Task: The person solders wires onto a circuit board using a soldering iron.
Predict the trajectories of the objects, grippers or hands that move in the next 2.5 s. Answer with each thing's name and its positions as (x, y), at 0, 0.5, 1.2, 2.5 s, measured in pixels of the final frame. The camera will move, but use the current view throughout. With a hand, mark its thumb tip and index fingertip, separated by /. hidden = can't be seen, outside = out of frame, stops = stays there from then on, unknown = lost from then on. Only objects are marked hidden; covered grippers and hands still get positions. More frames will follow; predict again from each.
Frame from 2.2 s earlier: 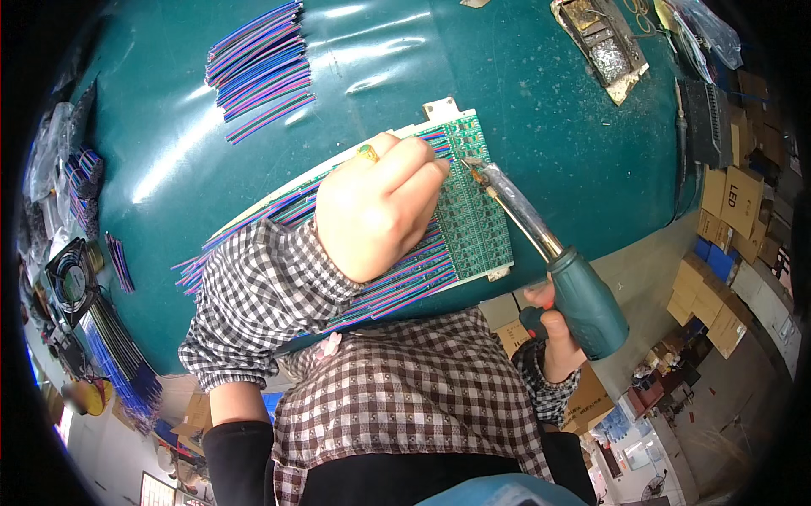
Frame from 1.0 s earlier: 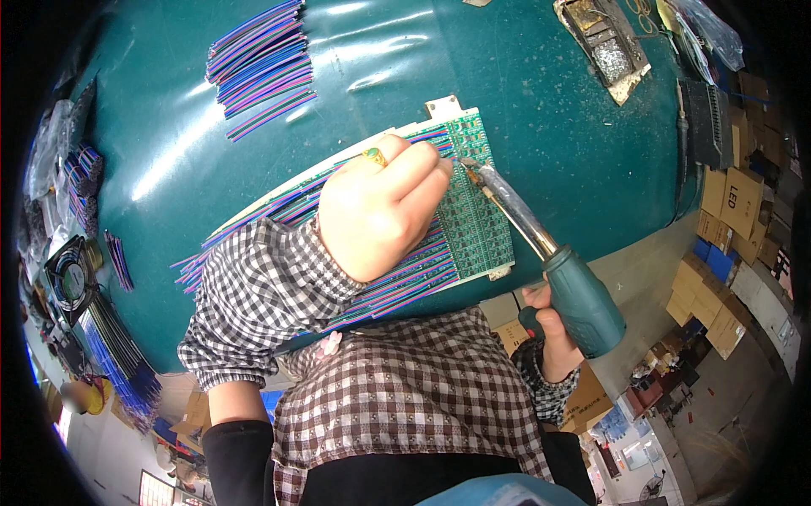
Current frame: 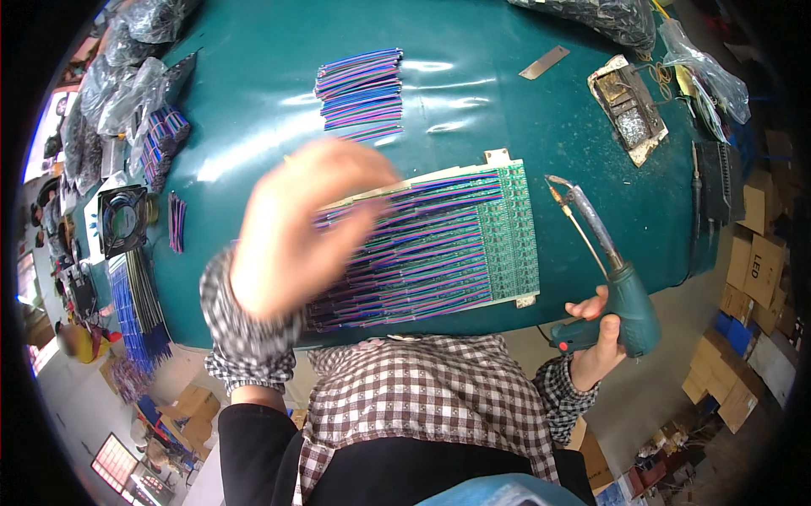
green soldering gun: (621, 277) (612, 276) (611, 281) (595, 302)
multicolored ribbon wire: (371, 135) (379, 137) (378, 141) (490, 203)
left hand: (372, 208)/(390, 184) (367, 140)/(363, 133) (374, 144)/(369, 138) (470, 236)/(485, 209)
right hand: (611, 317)/(603, 285) (604, 314)/(596, 286) (603, 318)/(595, 289) (580, 349)/(582, 309)

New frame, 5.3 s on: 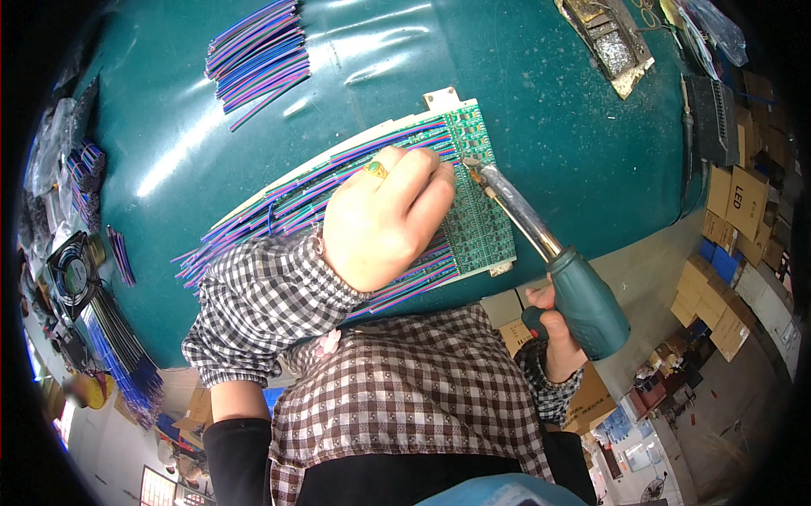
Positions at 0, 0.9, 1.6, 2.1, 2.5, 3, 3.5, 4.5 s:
green soldering gun: (565, 262) (571, 265) (566, 264) (566, 264) (572, 266) (568, 267) (563, 264) (609, 256)
right hand: (532, 315)/(546, 282) (548, 319)/(553, 276) (538, 316)/(548, 286) (536, 316)/(549, 279) (545, 321)/(556, 271) (544, 320)/(549, 284) (541, 315)/(546, 285) (597, 319)/(583, 263)

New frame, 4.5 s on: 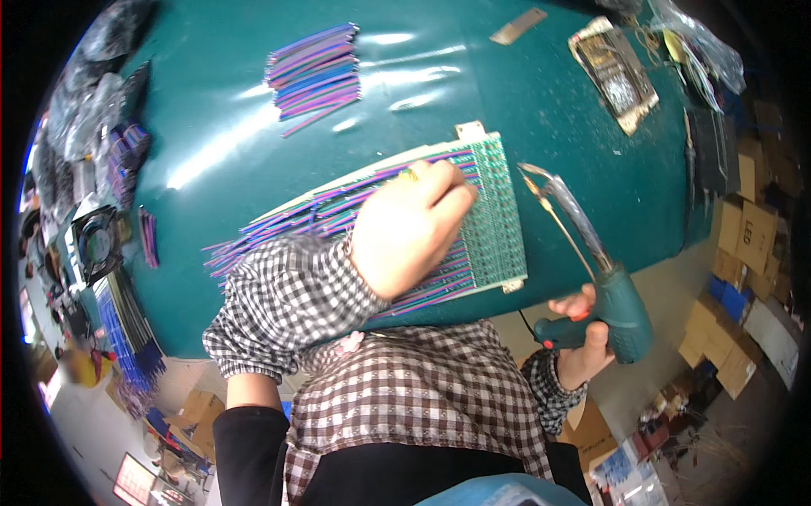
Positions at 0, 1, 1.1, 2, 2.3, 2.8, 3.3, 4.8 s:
green soldering gun: (611, 276) (610, 278) (612, 279) (597, 292) (580, 291) (570, 287) (566, 286) (574, 289)
multicolored ribbon wire: (317, 118) (297, 112) (303, 117) (471, 192) stops
left hand: (447, 218)/(465, 197) (304, 127)/(299, 123) (293, 132)/(289, 126) (450, 224)/(474, 198) (456, 228)/(471, 199) stops
right hand: (599, 331)/(588, 284) (603, 325)/(592, 287) (604, 325)/(592, 286) (585, 340)/(582, 295) (557, 339)/(567, 296) (546, 331)/(555, 303) (542, 330)/(552, 307) (549, 336)/(557, 302)

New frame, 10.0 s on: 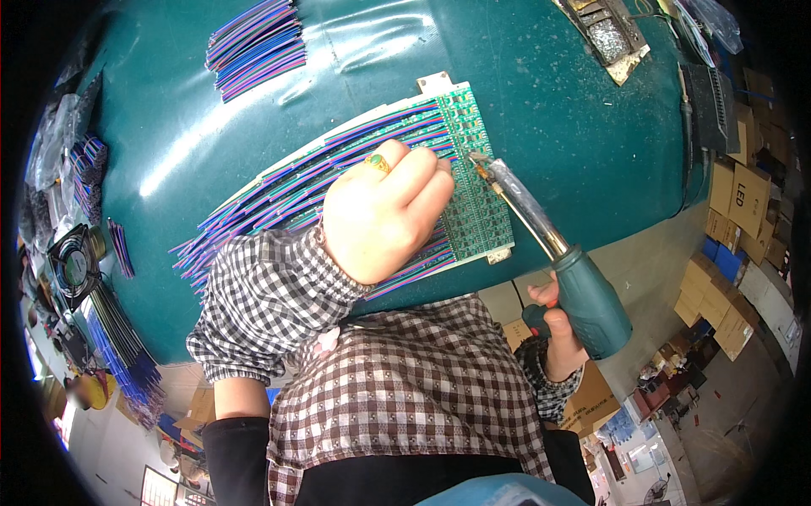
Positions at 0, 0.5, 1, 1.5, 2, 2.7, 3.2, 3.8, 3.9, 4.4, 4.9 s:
green soldering gun: (570, 259) (568, 261) (564, 260) (565, 261) (570, 263) (614, 198) (612, 195) (610, 206) (612, 213) (630, 244) (615, 261)
multicolored ribbon wire: hidden hidden hidden hidden hidden hidden (292, 90) (313, 93) (316, 98) (340, 139) (443, 166)
left hand: (428, 197)/(439, 174) (425, 196)/(439, 173) (424, 196)/(438, 172) (425, 197)/(439, 173) (425, 198)/(439, 174) (413, 223)/(439, 190) (283, 100)/(276, 96) (307, 99)/(295, 94) (307, 101)/(295, 96) (341, 145)/(353, 123) (425, 203)/(449, 173)
right hand: (541, 315)/(555, 271) (542, 316)/(550, 273) (529, 316)/(545, 289) (538, 314)/(543, 290) (540, 316)/(552, 278) (626, 250)/(582, 213) (619, 233)/(586, 209) (618, 247)/(584, 220) (620, 252)/(587, 225) (635, 291)/(601, 255) (614, 317)/(588, 267)

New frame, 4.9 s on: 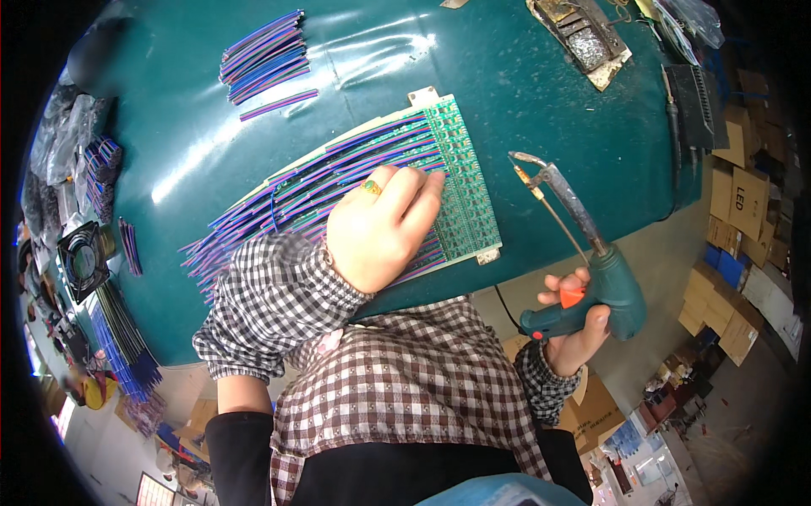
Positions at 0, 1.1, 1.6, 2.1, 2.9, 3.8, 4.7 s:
green soldering gun: (604, 258) (556, 265) stops
right hand: (605, 312)/(579, 267) (534, 315)/(543, 278) (526, 312)/(538, 282) (535, 316)/(546, 273) (530, 317)/(536, 287) (522, 316)/(537, 284) (530, 316)/(536, 294)

